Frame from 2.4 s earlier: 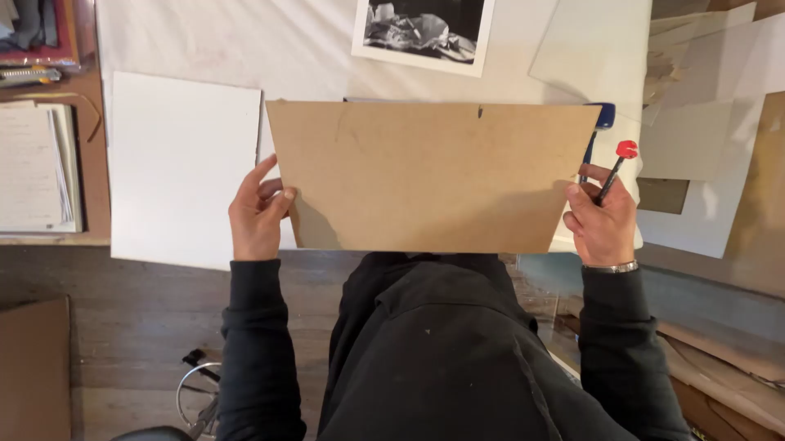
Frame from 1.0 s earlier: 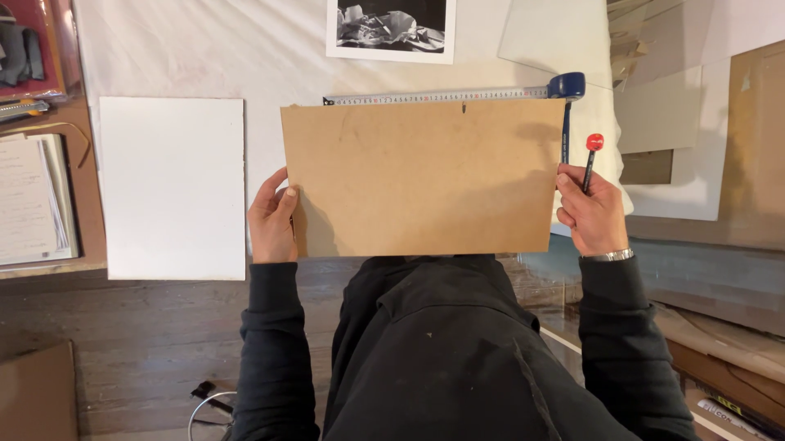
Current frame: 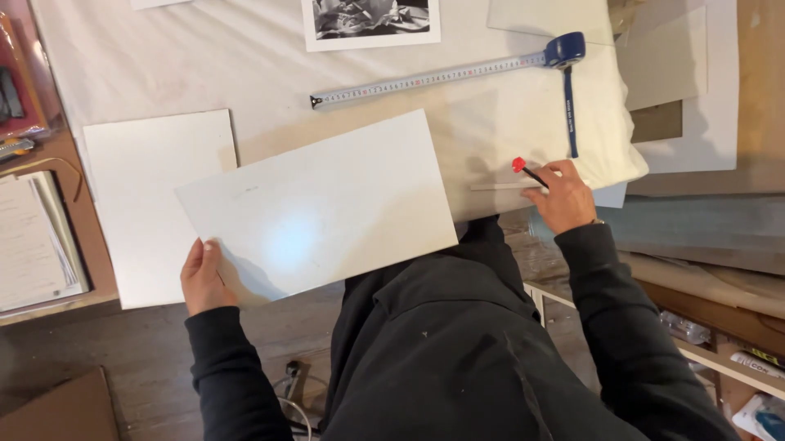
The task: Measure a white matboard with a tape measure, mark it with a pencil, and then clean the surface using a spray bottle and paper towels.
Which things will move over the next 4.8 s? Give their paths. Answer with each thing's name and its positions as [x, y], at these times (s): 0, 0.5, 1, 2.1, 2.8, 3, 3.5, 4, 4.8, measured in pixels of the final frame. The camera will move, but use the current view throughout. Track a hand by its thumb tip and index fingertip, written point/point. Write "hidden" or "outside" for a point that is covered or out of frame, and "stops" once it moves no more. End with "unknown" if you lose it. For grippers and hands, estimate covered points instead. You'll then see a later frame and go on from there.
white matboard with brown back: [321, 205] [407, 197] [414, 195] [416, 181] stops
blue tape measure: [564, 50] [564, 50] [559, 67] [507, 216] [525, 209] [528, 212] [545, 213] [540, 205] [553, 201]
black pencil with red topper: [534, 175] [514, 87] [567, 69] [554, 184] [549, 180] [548, 183] [556, 190] [569, 194] [487, 219]
thin white strip: [505, 186] [492, 142] [477, 93] stops
left hand: [209, 244]/[211, 233] [305, 206]/[307, 196] [301, 217]/[301, 209] [340, 270]/[317, 236] [350, 264]/[325, 233] [357, 265]/[330, 233] [336, 246]/[333, 232] [335, 246]/[332, 230] [433, 222]/[435, 211]
right hand: [525, 188]/[535, 173] [507, 103]/[514, 99] [562, 100]/[566, 60] [551, 210]/[554, 178] [546, 209]/[551, 177] [549, 212]/[555, 181] [552, 222]/[562, 189] [550, 190]/[533, 204] [466, 224]/[469, 218]

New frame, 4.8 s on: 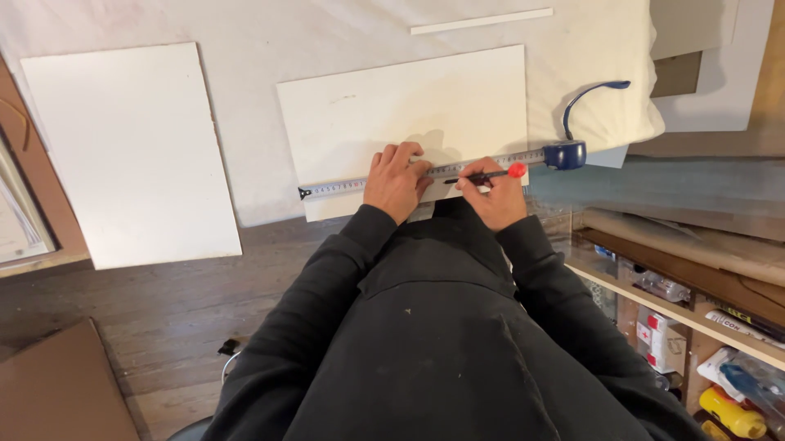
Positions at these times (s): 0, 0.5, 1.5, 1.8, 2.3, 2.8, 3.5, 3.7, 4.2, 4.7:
blue tape measure: [564, 156] [550, 179] [349, 185] [350, 185] [350, 186] [351, 185] [350, 184] [347, 183] [346, 186] [366, 201]
black pencil with red topper: [485, 176] [478, 188] [473, 189] [472, 190] [472, 189] [470, 187] [472, 187] [482, 189] [513, 202] [466, 214]
left hand: [426, 180]/[427, 168] [428, 182]/[435, 167] [428, 176]/[429, 171] [428, 178]/[428, 171] [428, 177]/[428, 171] [428, 177]/[428, 172] [428, 173]/[427, 169] [429, 170]/[426, 172] [426, 176]/[422, 178] [459, 243]/[454, 218]
right hand: [461, 182]/[465, 176] [458, 188]/[460, 184] [455, 180]/[456, 180] [454, 180]/[455, 180] [453, 179]/[454, 179] [453, 179]/[454, 180] [454, 178]/[453, 179] [465, 180]/[452, 180] [502, 191]/[491, 186] [450, 250]/[451, 216]

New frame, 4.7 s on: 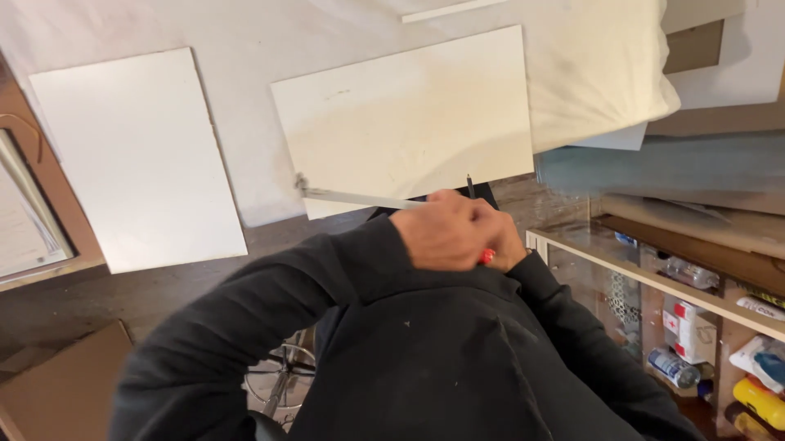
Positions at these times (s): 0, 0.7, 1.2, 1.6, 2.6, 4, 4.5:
blue tape measure: [374, 201] [519, 199] [565, 228] [576, 97] [569, 64] [572, 59] [572, 58]
black pencil with red topper: [476, 211] [552, 198] [576, 211] [601, 79] [621, 45] [476, 95] [475, 95]
left hand: [469, 240]/[463, 215] [504, 138]/[490, 121] [335, 231]/[340, 214] [300, 139]/[301, 137] [295, 122]/[287, 118] [414, 98]/[411, 89] [414, 98]/[411, 89]
right hand: [461, 248]/[460, 214] [534, 182]/[541, 177] [559, 256]/[549, 216] [555, 118]/[586, 86] [597, 30]/[596, 32] [455, 92]/[456, 94] [454, 93]/[456, 95]

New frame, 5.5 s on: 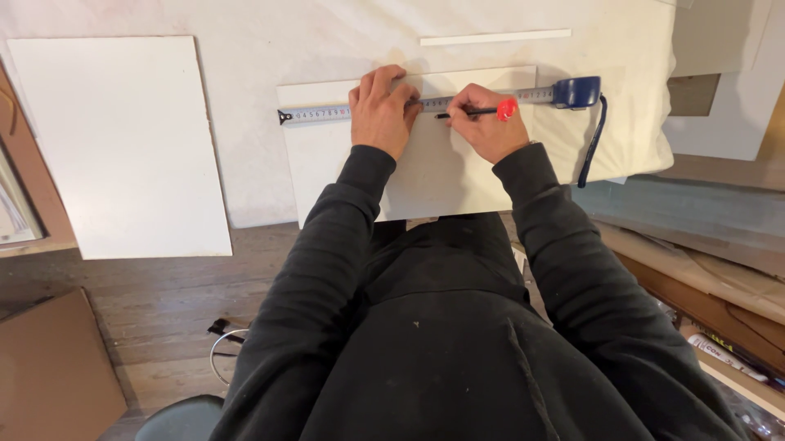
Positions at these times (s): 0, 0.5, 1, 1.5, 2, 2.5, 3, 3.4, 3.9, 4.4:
white matboard with brown back: [413, 147] [413, 147] [413, 147] [392, 144] [384, 145] [387, 147] [367, 141] stops
blue tape measure: [577, 93] [581, 91] [563, 92] [574, 90] [576, 93] [574, 100] [572, 117] [573, 122] [582, 124] [569, 120]
black pencil with red topper: [477, 113] [482, 111] [575, 89] [596, 87] [603, 87] [593, 94] [587, 109] [595, 113] [599, 114] [575, 123]
left hand: [417, 108]/[415, 99] [418, 110]/[415, 100] [408, 161]/[401, 153] [425, 219]/[425, 212] [405, 229]/[405, 220] [345, 209]/[343, 204] [295, 173]/[287, 152] [306, 163]/[304, 147] stops
right hand: [455, 108]/[456, 111] [459, 108]/[463, 109] [544, 107]/[566, 77] [551, 98]/[579, 75] [553, 101]/[579, 77] [549, 112]/[577, 89] [555, 130]/[572, 109] [563, 132]/[581, 111] [572, 121]/[586, 109] [555, 127]/[560, 109]

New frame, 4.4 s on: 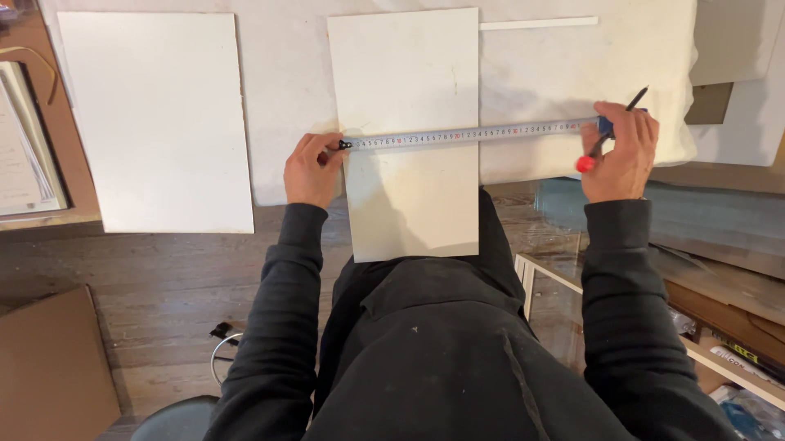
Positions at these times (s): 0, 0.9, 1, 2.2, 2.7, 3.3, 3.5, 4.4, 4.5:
blue tape measure: [610, 125] [626, 125] [631, 124] [363, 183] [274, 190] [211, 188] [206, 188] [214, 181] [215, 180]
black pencil with red topper: [612, 129] [548, 158] [570, 127] [515, 239] [492, 234] [539, 230] [540, 223] [464, 198] [454, 190]
left hand: [343, 154]/[339, 137] [345, 155]/[342, 135] [344, 157]/[343, 136] [368, 192]/[377, 151] [282, 204]/[293, 177] [217, 203]/[232, 175] [210, 203]/[227, 176] [211, 192]/[233, 169] [212, 191]/[233, 168]
right hand: [592, 132]/[598, 115] [530, 133]/[523, 123] [549, 126]/[558, 109] [494, 210]/[480, 214] [478, 224]/[470, 232] [531, 213]/[513, 209] [545, 207]/[517, 204] [448, 190]/[445, 185] [438, 185]/[436, 179]

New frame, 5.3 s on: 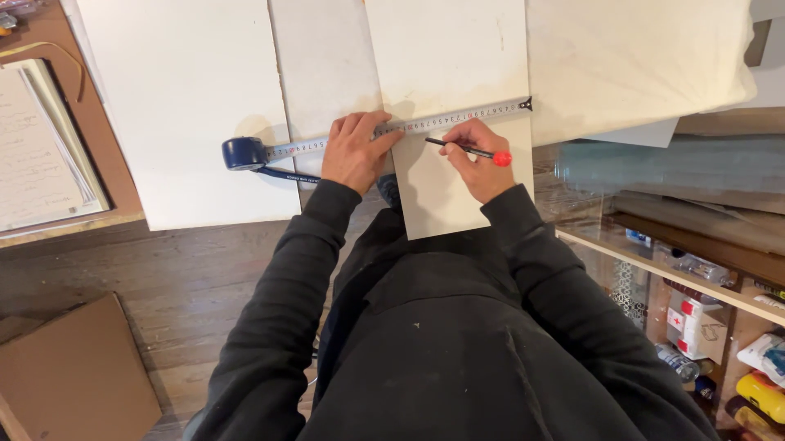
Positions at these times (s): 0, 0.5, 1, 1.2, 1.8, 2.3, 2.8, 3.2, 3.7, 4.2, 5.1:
blue tape measure: [244, 153] [244, 152] [244, 153] [243, 152] [242, 153] [243, 150] [236, 153] [226, 105] [216, 64] [218, 59] [228, 48]
black pencil with red topper: [469, 149] [454, 139] [452, 137] [450, 138] [450, 140] [521, 111] [542, 107] [560, 41] [553, 7] [511, 21] outside
left hand: [382, 149]/[399, 132] [382, 151]/[400, 134] [382, 151]/[399, 135] [383, 151]/[400, 135] [381, 151]/[398, 135] [381, 149]/[398, 134] [322, 149]/[321, 113] [304, 82]/[325, 60] [305, 38]/[316, 14] [300, 29]/[317, 3] [381, 17]/outside
right hand: [450, 146]/[450, 141] [440, 130]/[438, 135] [435, 131]/[436, 135] [435, 132]/[436, 137] [433, 132]/[434, 136] [503, 101]/[497, 95] [526, 96]/[529, 94] [548, 30]/[545, 32] outside [487, 9]/[478, 8] outside/[426, 1]

